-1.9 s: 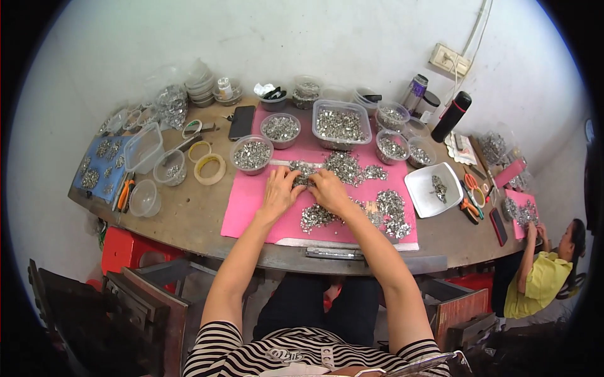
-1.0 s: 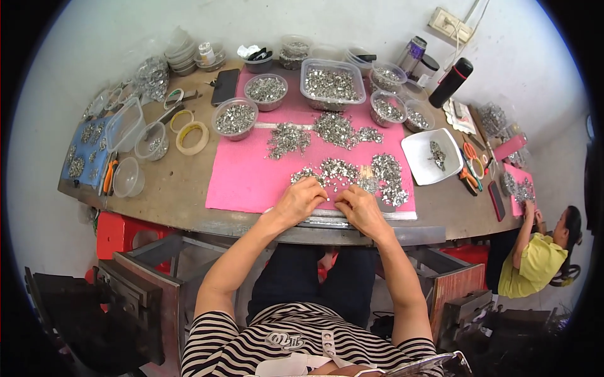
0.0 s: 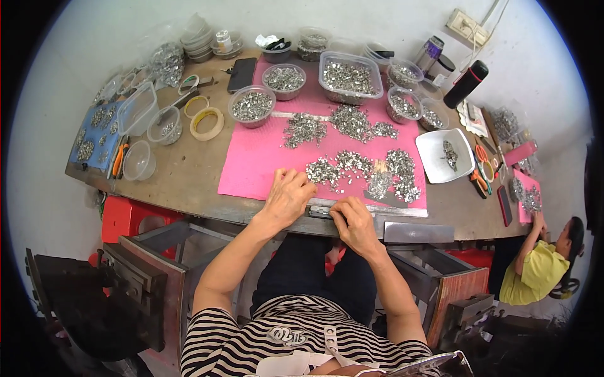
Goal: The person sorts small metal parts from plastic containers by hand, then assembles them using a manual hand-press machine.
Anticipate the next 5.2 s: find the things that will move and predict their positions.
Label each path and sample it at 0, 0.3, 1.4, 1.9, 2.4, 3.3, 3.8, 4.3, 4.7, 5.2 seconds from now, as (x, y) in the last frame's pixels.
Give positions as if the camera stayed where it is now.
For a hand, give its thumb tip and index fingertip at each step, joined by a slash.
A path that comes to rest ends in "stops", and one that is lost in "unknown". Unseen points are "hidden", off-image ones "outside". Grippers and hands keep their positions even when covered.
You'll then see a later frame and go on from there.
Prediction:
long metal jig bar: (323, 212) (323, 212) (329, 213) (331, 212) (340, 215) stops
left hand: (313, 193)/(313, 190) (315, 195)/(315, 191) (322, 212)/(321, 208) (324, 215)/(324, 211) (333, 190)/(333, 188) (327, 202)/(327, 200) (332, 213)/(331, 210) (333, 215)/(333, 211) (328, 198)/(330, 192) (329, 192)/(326, 187)
right hand: (333, 213)/(334, 210) (334, 214)/(335, 211) (338, 214)/(340, 210) (338, 216)/(338, 211) (349, 189)/(347, 184) (349, 194)/(352, 193) (352, 197)/(353, 194) (342, 215)/(345, 211) (341, 216)/(343, 212) (345, 194)/(346, 190)

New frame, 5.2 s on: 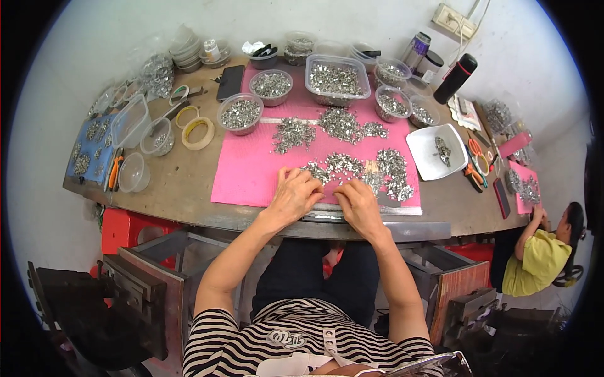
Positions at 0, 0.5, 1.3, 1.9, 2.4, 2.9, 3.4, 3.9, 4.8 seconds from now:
left hand: (321, 195)/(317, 190) (322, 193)/(321, 187) (321, 193)/(320, 191) (331, 217)/(330, 214) (333, 219)/(331, 215) (313, 160)/(312, 156) (312, 156)/(310, 156) (321, 192)/(322, 189) (337, 214)/(336, 213)
right hand: (336, 196)/(337, 192) (334, 193)/(338, 191) (341, 219)/(344, 214) (346, 209)/(346, 204) (320, 185)/(323, 183) (322, 187)/(323, 184) (337, 183)/(340, 181) (340, 177)/(342, 175) (355, 198)/(358, 195)

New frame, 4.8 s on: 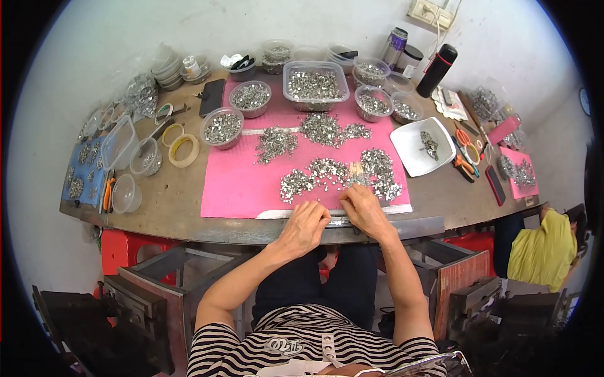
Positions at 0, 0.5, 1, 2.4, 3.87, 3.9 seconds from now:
long metal jig bar: (337, 222) (334, 221) (324, 224) (462, 287) (475, 304) (475, 304)
left hand: (325, 219)/(324, 218) (327, 224)/(326, 220) (321, 229)/(322, 216) (452, 268)/(461, 260) (453, 322)/(477, 296) (454, 323)/(478, 298)
right hand: (342, 201)/(344, 198) (339, 222)/(341, 217) (334, 222)/(335, 219) (452, 312)/(468, 307) unknown

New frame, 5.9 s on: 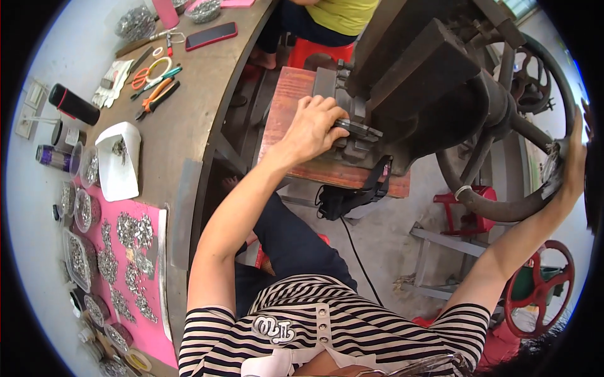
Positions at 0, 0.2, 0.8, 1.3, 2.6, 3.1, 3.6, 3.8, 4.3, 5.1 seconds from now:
long metal jig bar: (353, 127) (301, 160) (177, 298) (172, 291) (175, 305) (169, 292) (171, 290) (173, 291) (169, 292) (167, 299)
black bag with straps: (343, 201) (343, 201) (343, 201) (343, 201) (343, 201) (343, 201) (337, 194) (351, 185) (343, 189) (322, 217)
left hand: (346, 135)/(346, 120) (288, 170)/(281, 155) (189, 302)/(177, 302) (178, 300)/(167, 297) (187, 306)/(170, 311) (182, 303)/(162, 307) (180, 306)/(164, 308) (185, 306)/(169, 310) (180, 307)/(164, 311) (311, 234)/(312, 227)
right hand: (569, 108)/(569, 94) (346, 189)/(341, 161) (189, 274)/(171, 277) (188, 282)/(163, 274) (178, 280)/(171, 280) (148, 196)/(143, 193) (324, 211)/(323, 209) (341, 214)/(339, 211) (335, 213)/(333, 211) (332, 227)/(329, 223)

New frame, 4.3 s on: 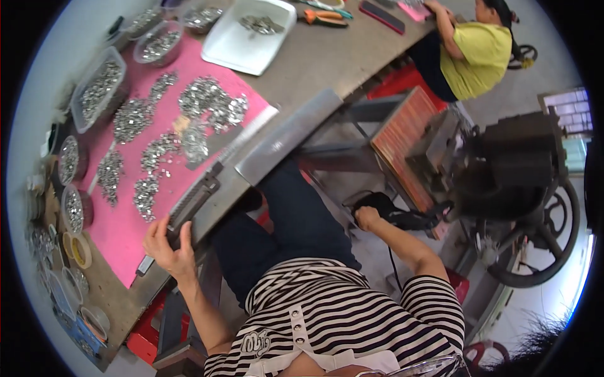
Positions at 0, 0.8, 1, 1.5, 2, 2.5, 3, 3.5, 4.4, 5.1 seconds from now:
black bag with straps: (377, 207) (363, 219) (368, 220) (373, 217) (387, 222) (396, 236) (405, 242) (411, 237) (407, 231) (409, 245)
left hand: (185, 224)/(165, 218) (346, 228)/(350, 222) (355, 229)/(358, 221) (360, 222)/(361, 216) (379, 226)/(381, 221) (389, 229)/(391, 224) (410, 232)/(409, 224) (425, 229)/(423, 227) (401, 256)/(403, 252) (414, 228)/(421, 220)
right hand: (360, 223)/(358, 220) (371, 231)/(372, 227) (375, 228)/(375, 224) (383, 218)/(384, 214) (394, 233)/(397, 224) (401, 248)/(406, 242) (418, 239)/(421, 237) (429, 231)/(426, 227) (414, 226)/(415, 225) (422, 229)/(422, 228)

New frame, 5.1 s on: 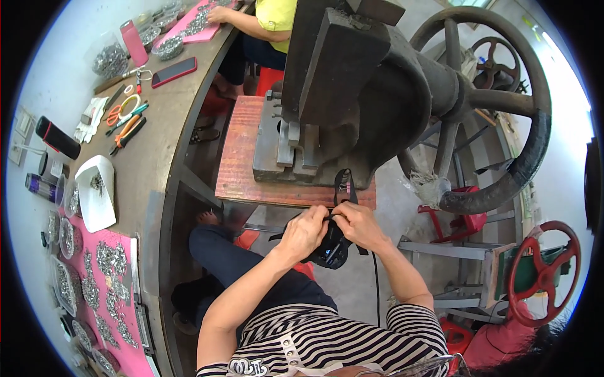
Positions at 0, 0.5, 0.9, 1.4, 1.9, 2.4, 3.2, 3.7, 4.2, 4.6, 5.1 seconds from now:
black bag with straps: (329, 245) (338, 245) (335, 235) (341, 235) (341, 234) (342, 230) stops
small pink clip: (347, 188) (347, 188) (350, 190) (352, 193) (355, 183) (353, 190) (351, 186) (354, 187) (358, 187) (370, 177) (355, 185)
left hand: (325, 223)/(324, 213) (333, 208)/(337, 202) (335, 191)/(335, 187) (334, 197)/(335, 192) (338, 192)/(339, 187) (339, 182)/(338, 178) (341, 190)/(342, 185) (339, 187)/(337, 184) (341, 187)/(339, 184) (343, 186)/(343, 180) (344, 185)/(344, 181)
right hand: (336, 217)/(337, 215) (344, 211)/(347, 211) (350, 188)/(352, 187) (353, 192)/(352, 187) (356, 179)/(353, 175) (357, 183)/(354, 180) (352, 191)/(352, 182) (362, 189)/(361, 181) (359, 192)/(361, 184) (368, 186)/(371, 176) (359, 187)/(358, 182)

